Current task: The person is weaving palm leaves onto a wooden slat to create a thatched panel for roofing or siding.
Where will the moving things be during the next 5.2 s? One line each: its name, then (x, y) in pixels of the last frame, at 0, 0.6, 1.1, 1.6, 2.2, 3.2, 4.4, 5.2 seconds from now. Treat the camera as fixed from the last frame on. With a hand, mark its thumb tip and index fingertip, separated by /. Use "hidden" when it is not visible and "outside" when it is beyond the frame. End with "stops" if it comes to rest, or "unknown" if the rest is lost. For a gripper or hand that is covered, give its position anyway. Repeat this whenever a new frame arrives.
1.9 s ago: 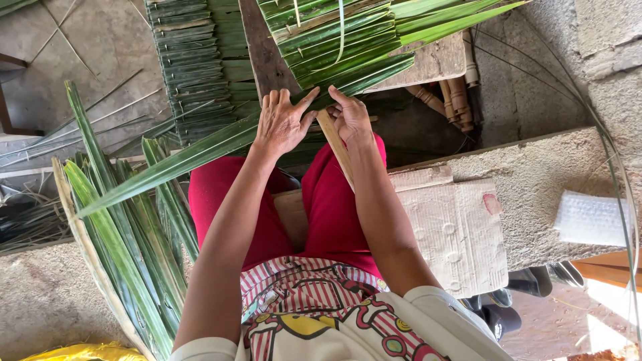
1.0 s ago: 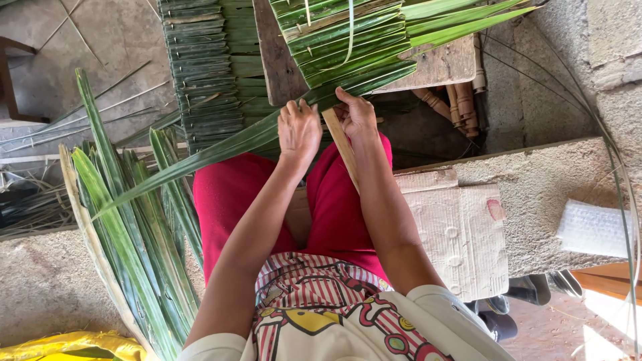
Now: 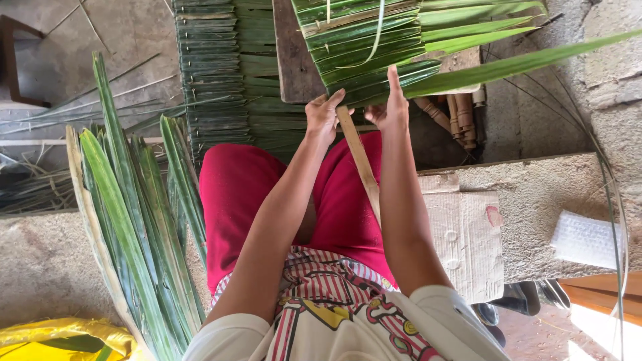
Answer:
long green palm leaf: (426, 82) (413, 90) (411, 81) (412, 78) (416, 75) (408, 76) hidden hidden
thin pale binding strip: (379, 30) (379, 30) (379, 30) (379, 30) (379, 30) (379, 30) (331, 31) outside
left hand: (340, 93)/(339, 97) (336, 104)/(326, 83) (333, 93)/(327, 77) (334, 90)/(331, 77) (333, 91)/(332, 80) (326, 82)/(327, 96) (334, 71)/(333, 74) (336, 83)/(330, 78)
right hand: (394, 67)/(382, 86) (384, 78)/(385, 90) (381, 69)/(384, 80) (378, 68)/(381, 78) (381, 71)/(384, 79) (341, 74)/(342, 88) (351, 78)/(350, 82) (346, 80)/(349, 89)

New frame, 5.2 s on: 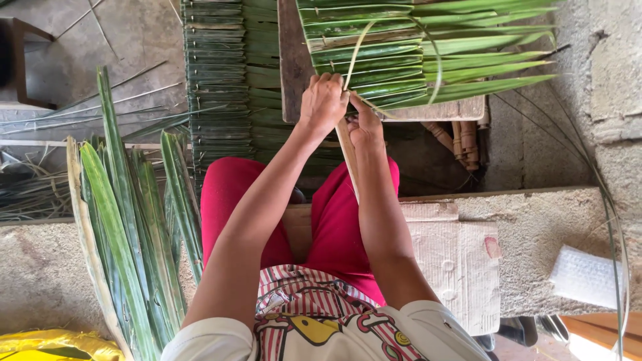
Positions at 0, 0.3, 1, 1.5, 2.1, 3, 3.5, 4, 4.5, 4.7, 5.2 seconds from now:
palm thatch panel on wooden slat: (376, 55) (371, 53) (377, 59) (377, 52) (379, 50) (374, 48) (371, 41) (385, 57) (368, 60) (353, 41) (346, 40)
broad olive-green palm leaf: (117, 165) (117, 165) (117, 165) (117, 165) (117, 165) (111, 206) (125, 235) (168, 237) stops
thin pale binding strip: (386, 18) (385, 12) (363, 29) stops
left hand: (343, 95)/(337, 91) (341, 99)/(335, 93) (131, 225)/(123, 218) (188, 242)/(183, 245) (162, 225)/(142, 226) (113, 236)/(116, 236) (129, 283)/(133, 282) (158, 287)/(134, 281) (140, 262)/(128, 262) (145, 259)/(124, 261) (120, 271)/(112, 265)
right hand: (352, 93)/(355, 102) (354, 94)/(355, 102) (363, 95)/(350, 111) (394, 100)/(383, 102) (388, 105)/(381, 104) (385, 105)/(380, 106) (383, 103)/(382, 104) (387, 103)/(382, 101) (374, 109)/(369, 106) (374, 103)/(371, 99) (374, 102)/(372, 97)

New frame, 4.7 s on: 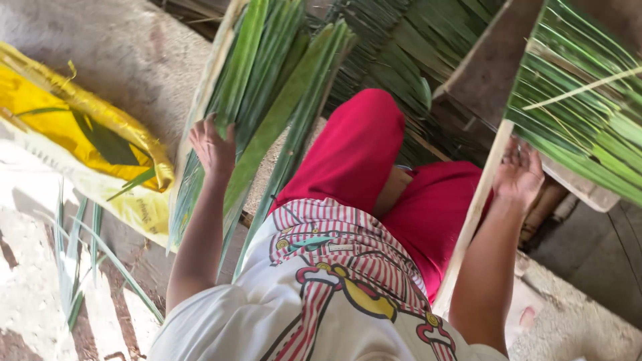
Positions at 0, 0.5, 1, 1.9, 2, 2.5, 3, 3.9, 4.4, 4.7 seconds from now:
palm thatch panel on wooden slat: (572, 85) (566, 80) (562, 77) (570, 97) (567, 104) (569, 104) (570, 92) (570, 91) (562, 94) (558, 96)
dark green palm leaf: hidden hidden hidden hidden hidden hidden (276, 105) (271, 118) (265, 114) (261, 102)
left hand: (230, 125)/(215, 113) (207, 119)/(207, 109) (256, 121)/(235, 111) (293, 153)/(272, 146) (291, 150)/(273, 142) (276, 143)/(256, 131) (268, 143)/(257, 143) (273, 143)/(265, 141) (273, 138)/(266, 132) (259, 123)/(259, 95)

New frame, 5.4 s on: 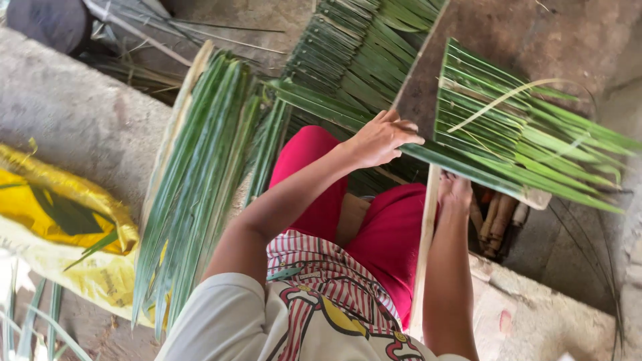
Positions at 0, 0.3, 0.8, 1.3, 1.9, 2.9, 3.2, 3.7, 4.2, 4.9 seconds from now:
palm thatch panel on wooden slat: (492, 120) (472, 111) (470, 122) (466, 119) (469, 123) (466, 119) (468, 109) (474, 112) stops
dark green palm leaf: (396, 138) (383, 126) (386, 138) (385, 137) (418, 147) (444, 156) (443, 150) (447, 150) (450, 145) (452, 141)
left hand: (399, 155)/(420, 140) (403, 146)/(426, 133) (400, 152)/(423, 139) (400, 152)/(421, 138) (427, 147)/(404, 152) (425, 144)/(415, 147) (429, 146)/(427, 134) (424, 136)/(428, 128) (423, 134)/(428, 130) (430, 123)/(415, 133)
right hand: (446, 156)/(444, 151) (437, 153)/(440, 148) (436, 163)/(441, 157) (441, 144)/(438, 154) (433, 146)/(434, 155) (467, 148)/(453, 162) (458, 147)/(453, 156) (463, 146)/(454, 155) (467, 144)/(461, 153) (478, 136)/(470, 146)

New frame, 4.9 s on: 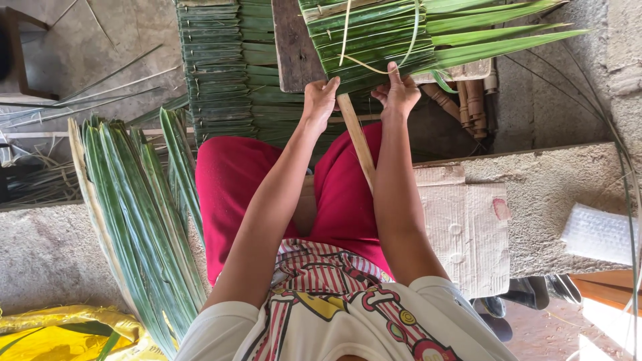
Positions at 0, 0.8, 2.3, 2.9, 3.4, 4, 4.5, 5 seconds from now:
palm thatch panel on wooden slat: (376, 40) (374, 36) (379, 31) (375, 32) (375, 34) (366, 32) (401, 36) (367, 40)
thin pale binding strip: (415, 25) (415, 25) (415, 25) (402, 6) (408, 7) (359, 3) (353, 17) (348, 28)
left hand: (339, 77)/(330, 96) (335, 78)/(331, 83) (313, 78)/(315, 78) (328, 80)/(331, 86) (328, 81)/(333, 91) (334, 75)/(332, 76) unknown
right hand: (395, 61)/(394, 75) (352, 67)/(357, 80) (358, 60)/(359, 71) (353, 62)/(355, 70) (350, 63)/(353, 71) (350, 68)/(348, 70) (351, 76)/(352, 80) (345, 75)/(350, 84)

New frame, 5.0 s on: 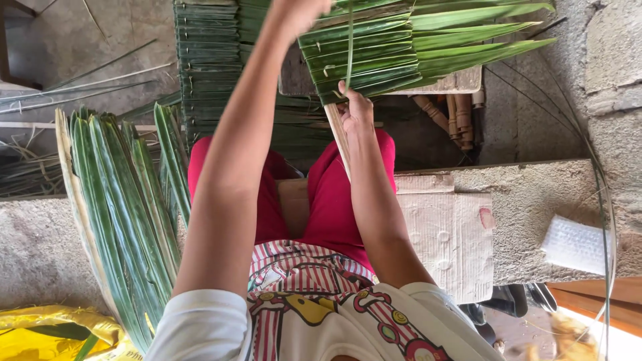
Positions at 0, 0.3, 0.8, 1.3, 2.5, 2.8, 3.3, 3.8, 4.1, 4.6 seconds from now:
palm thatch panel on wooden slat: (366, 48) (364, 49) (363, 50) (358, 48) (362, 29) (370, 17) (358, 14) (368, 16) (362, 11) (385, 23)
thin pale binding strip: (350, 35) (338, 22) (336, 23) (363, 38) outside stops
left hand: (329, 9)/(337, 14) (334, 29)/(334, 20) (323, 31)/(322, 33) (344, 99)/(355, 90) (310, 186)/(301, 156) (285, 160)/(291, 155) (271, 144)/(277, 140) (144, 225)/(146, 224) (198, 228)/(185, 234) (187, 234)/(169, 241)
right hand: (342, 81)/(346, 90) (340, 85)/(341, 90) (339, 85)/(339, 92) (336, 82)/(342, 97) (354, 74)/(356, 86) (359, 52)/(362, 64) (364, 82)/(356, 88) (368, 83)/(365, 81) (362, 81)/(363, 81) (368, 77)/(372, 76)

